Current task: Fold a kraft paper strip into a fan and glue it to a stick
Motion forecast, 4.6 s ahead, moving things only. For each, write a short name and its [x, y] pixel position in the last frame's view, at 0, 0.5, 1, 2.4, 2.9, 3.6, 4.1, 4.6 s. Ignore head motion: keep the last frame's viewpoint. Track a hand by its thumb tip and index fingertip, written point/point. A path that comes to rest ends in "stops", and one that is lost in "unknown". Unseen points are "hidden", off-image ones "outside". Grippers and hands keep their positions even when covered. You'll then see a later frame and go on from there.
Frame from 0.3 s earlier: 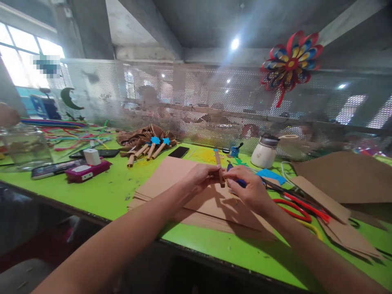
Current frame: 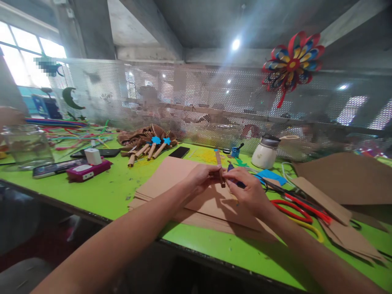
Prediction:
folded kraft paper fan: [220, 170] [221, 170] [220, 169] [216, 168] [213, 167] [215, 169] stops
blue hot glue gun: [234, 174] [234, 174] [236, 175] [254, 157] [249, 163] [247, 165] stops
left hand: [220, 168]/[225, 170] [221, 168]/[227, 172] [220, 166]/[227, 170] [215, 166]/[221, 169] [213, 165]/[218, 168] [214, 167]/[220, 171] stops
right hand: [228, 182]/[222, 179] [229, 183]/[220, 178] [243, 172]/[238, 172] [254, 164]/[248, 165] [250, 170]/[246, 178] [247, 172]/[244, 180] [247, 173]/[247, 181] [247, 174]/[249, 184]

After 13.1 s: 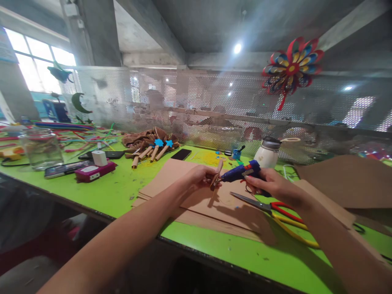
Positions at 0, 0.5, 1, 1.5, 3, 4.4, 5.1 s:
folded kraft paper fan: [217, 175] [217, 175] [217, 175] [217, 175] [216, 174] [217, 173] [222, 166]
blue hot glue gun: [243, 171] [245, 169] [245, 170] [245, 169] [241, 175] [233, 176] [234, 174]
left hand: [219, 172]/[222, 178] [218, 173]/[220, 178] [219, 173]/[221, 177] [218, 174]/[221, 178] [218, 173]/[221, 176] [216, 170]/[221, 174] [226, 169]/[226, 177]
right hand: [246, 179]/[251, 189] [246, 177]/[252, 187] [246, 177]/[252, 186] [246, 176]/[253, 187] [245, 182]/[250, 193] [237, 183]/[236, 174] [219, 181]/[220, 191]

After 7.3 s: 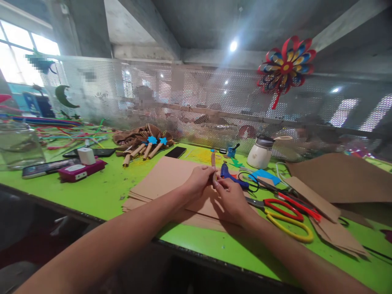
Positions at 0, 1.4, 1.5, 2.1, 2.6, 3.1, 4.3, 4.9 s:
folded kraft paper fan: [214, 168] [214, 169] [215, 169] [213, 169] [211, 167] [219, 175] [231, 159] [218, 164]
thin yellow string: hidden hidden hidden hidden hidden hidden [192, 159] [212, 196]
left hand: [218, 171]/[219, 173] [218, 170]/[218, 174] [218, 171]/[218, 173] [215, 171]/[217, 172] [211, 165]/[214, 167] [222, 170]/[228, 178] [198, 155]/[198, 155] [225, 167]/[227, 174]
right hand: [214, 181]/[211, 186] [217, 185]/[214, 186] [218, 185]/[214, 186] [216, 185]/[214, 188] [216, 182]/[217, 187] [235, 171]/[235, 150] [233, 171]/[229, 173] [220, 179]/[222, 184]

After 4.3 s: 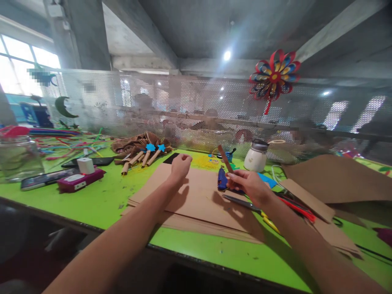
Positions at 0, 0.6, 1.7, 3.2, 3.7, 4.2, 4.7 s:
folded kraft paper fan: [227, 164] [214, 170] [212, 170] [213, 172] [215, 171] [222, 183] [221, 189]
thin yellow string: [189, 165] [209, 201] [220, 203] [215, 200] [223, 200] [230, 203] [205, 200]
left hand: [196, 161]/[195, 161] [221, 173]/[223, 179] [217, 168]/[219, 171] [217, 170]/[219, 171] [219, 171]/[222, 176] [225, 176]/[221, 187] [222, 191]/[224, 196]
right hand: [229, 176]/[225, 178] [217, 184]/[219, 188] [221, 179]/[211, 187] [218, 183]/[213, 183] [222, 180]/[220, 185] [230, 188]/[225, 191] [226, 188]/[221, 185]

